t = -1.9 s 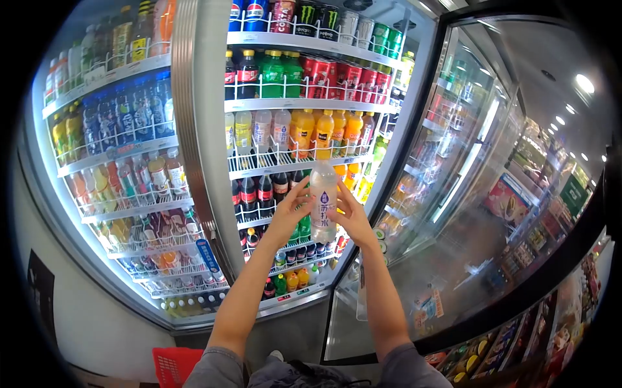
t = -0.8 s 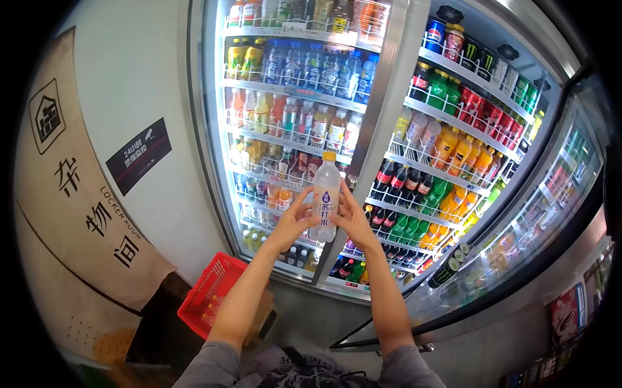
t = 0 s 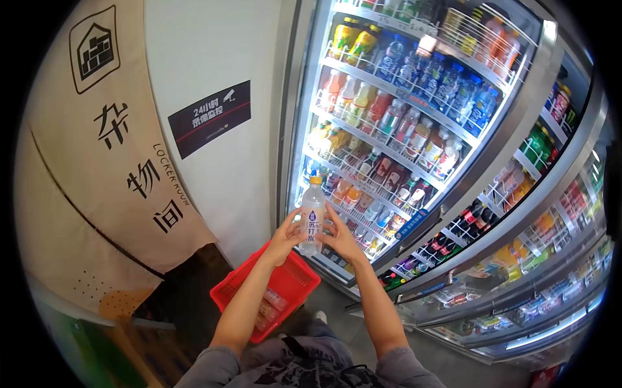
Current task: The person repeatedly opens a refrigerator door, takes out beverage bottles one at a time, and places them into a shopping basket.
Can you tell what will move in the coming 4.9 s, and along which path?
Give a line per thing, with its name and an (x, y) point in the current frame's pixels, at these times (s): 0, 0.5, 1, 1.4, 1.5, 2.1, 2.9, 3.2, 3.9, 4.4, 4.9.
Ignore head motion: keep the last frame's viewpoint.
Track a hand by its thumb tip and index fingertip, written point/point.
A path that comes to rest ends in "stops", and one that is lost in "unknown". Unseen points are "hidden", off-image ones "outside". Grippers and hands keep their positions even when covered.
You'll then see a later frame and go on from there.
clear soda water bottle with yellow cap: (312, 217) (281, 241) (271, 273) (275, 278) (276, 279) (274, 280) (286, 287) (286, 287) (286, 287) hidden hidden
glass refrigerator door: (515, 252) (515, 252) (515, 252) (515, 252) (515, 252) (515, 252) (515, 252) (515, 252) (515, 252) (542, 230) (530, 229)
left hand: (307, 235)/(300, 209) (283, 254)/(273, 244) (276, 284)/(266, 278) (280, 286)/(272, 283) (281, 287)/(273, 284) (283, 295)/(278, 291) (290, 261)/(292, 257) (349, 259)/(351, 254) (442, 230)/(441, 223) (441, 226)/(441, 221) (415, 233)/(417, 229)
right hand: (317, 238)/(327, 204) (290, 251)/(285, 232) (282, 278)/(272, 265) (283, 285)/(277, 273) (284, 286)/(278, 273) (280, 286)/(277, 274) (313, 257)/(312, 250) (371, 256)/(371, 249) (454, 239)/(454, 233) (447, 223)/(445, 231) (442, 221)/(444, 234)

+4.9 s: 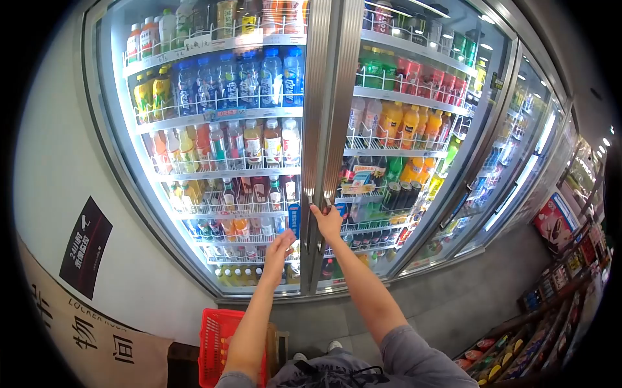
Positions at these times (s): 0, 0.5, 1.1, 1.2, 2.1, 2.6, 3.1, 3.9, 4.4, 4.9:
glass refrigerator door: (403, 155) (412, 190) (476, 274) (486, 286) (523, 191) stops
orange juice bottle: (391, 124) (391, 124) (391, 124) (391, 124) (391, 124) (391, 124) (391, 124) (392, 123) (402, 122) (416, 140)
left hand: (287, 239)/(290, 232) (320, 251)/(324, 242) (404, 307)/(410, 303) (417, 314)/(424, 311) (394, 205)/(407, 211) (382, 128)/(390, 133) (387, 105)/(390, 111) (385, 112)/(387, 112) (388, 120)/(393, 120) (406, 140)/(409, 128)
right hand: (311, 206)/(325, 214) (350, 242)/(344, 254) (429, 323)/(424, 321) (445, 338)/(456, 328) (443, 216)/(438, 210) (425, 148)/(416, 145) (423, 123)/(414, 120) (404, 121)/(397, 120) (415, 130)/(411, 125) (421, 146)/(431, 132)

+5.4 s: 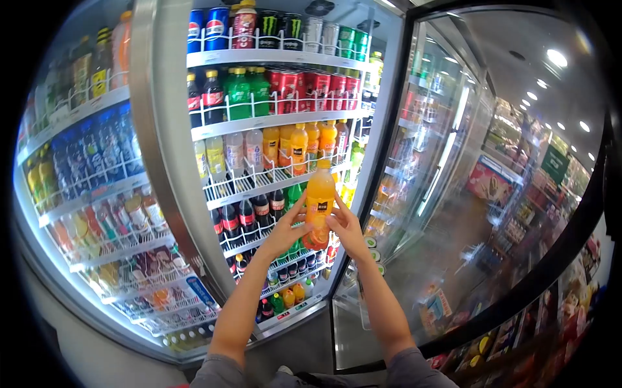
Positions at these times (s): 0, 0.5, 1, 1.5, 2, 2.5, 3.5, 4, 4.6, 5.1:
orange juice bottle: (320, 205) (266, 277) (223, 348) (187, 369) outside outside outside stops
left hand: (313, 227)/(303, 192) (272, 308)/(241, 270) (240, 379)/(199, 354) outside/(168, 374) outside outside outside outside outside (184, 343)/(182, 335)
right hand: (327, 218)/(335, 193) (281, 292)/(276, 254) (244, 359)/(220, 331) (202, 387)/(178, 355) outside/(163, 381) outside outside outside outside (191, 331)/(183, 318)

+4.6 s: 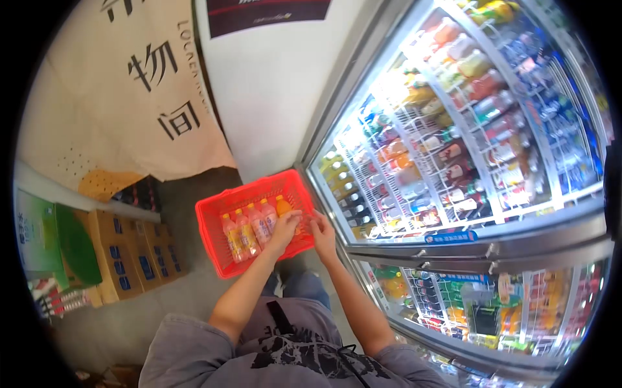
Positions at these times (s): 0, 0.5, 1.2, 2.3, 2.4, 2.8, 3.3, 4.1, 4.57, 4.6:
glass refrigerator door: (481, 306) (481, 306) (481, 306) (515, 320) (514, 316) (494, 328) (453, 380) outside stops
left hand: (297, 218)/(301, 213) (422, 247)/(425, 240) (482, 275)/(485, 263) (459, 278)/(463, 272) (462, 287)/(467, 280) (451, 350)/(459, 343) outside (525, 332)/(517, 340) (556, 303)/(549, 310) (557, 302)/(550, 309)
right hand: (312, 222)/(313, 211) (437, 256)/(446, 242) (488, 289)/(493, 284) (481, 282)/(481, 296) (480, 298)/(475, 308) (440, 369)/(436, 367) outside (508, 379)/(511, 371) (535, 345)/(536, 335) (537, 343)/(538, 333)

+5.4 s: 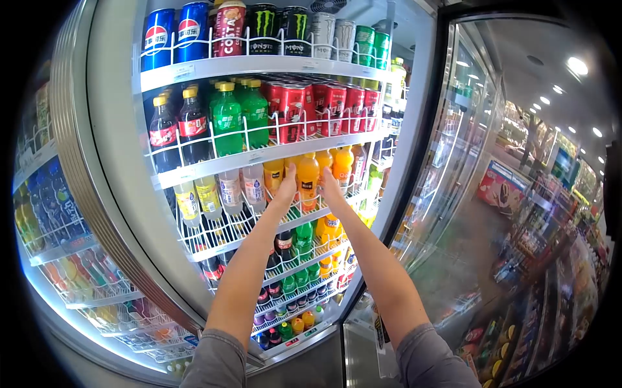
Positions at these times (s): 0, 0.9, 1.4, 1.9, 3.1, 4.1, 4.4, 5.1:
orange juice bottle: (308, 181) (322, 209) (336, 278) (304, 354) outside outside outside outside
left hand: (291, 164)/(301, 172) (296, 205)/(307, 194) (313, 275)/(325, 266) (280, 368)/(278, 346) outside unknown
right hand: (325, 168)/(318, 169) (330, 215)/(342, 189) (349, 279)/(351, 262) (317, 352)/(312, 334) outside outside outside outside

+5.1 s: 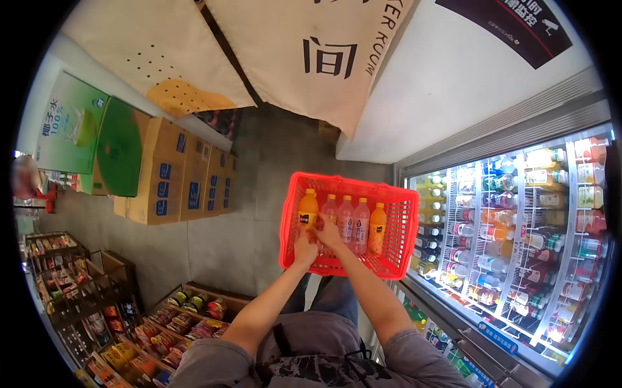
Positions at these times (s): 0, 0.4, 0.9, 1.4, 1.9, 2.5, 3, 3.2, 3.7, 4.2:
left hand: (311, 238)/(303, 223) (317, 236)/(311, 223) (373, 232)/(378, 223) (501, 311)/(506, 305) outside/(496, 386) outside/(504, 385) (499, 379)/(502, 377) (490, 377)/(493, 376) outside outside
right hand: (310, 228)/(319, 211) (314, 231)/(322, 216) (389, 239)/(390, 227) (496, 338)/(502, 324) outside outside (506, 378)/outside (507, 378)/outside outside outside

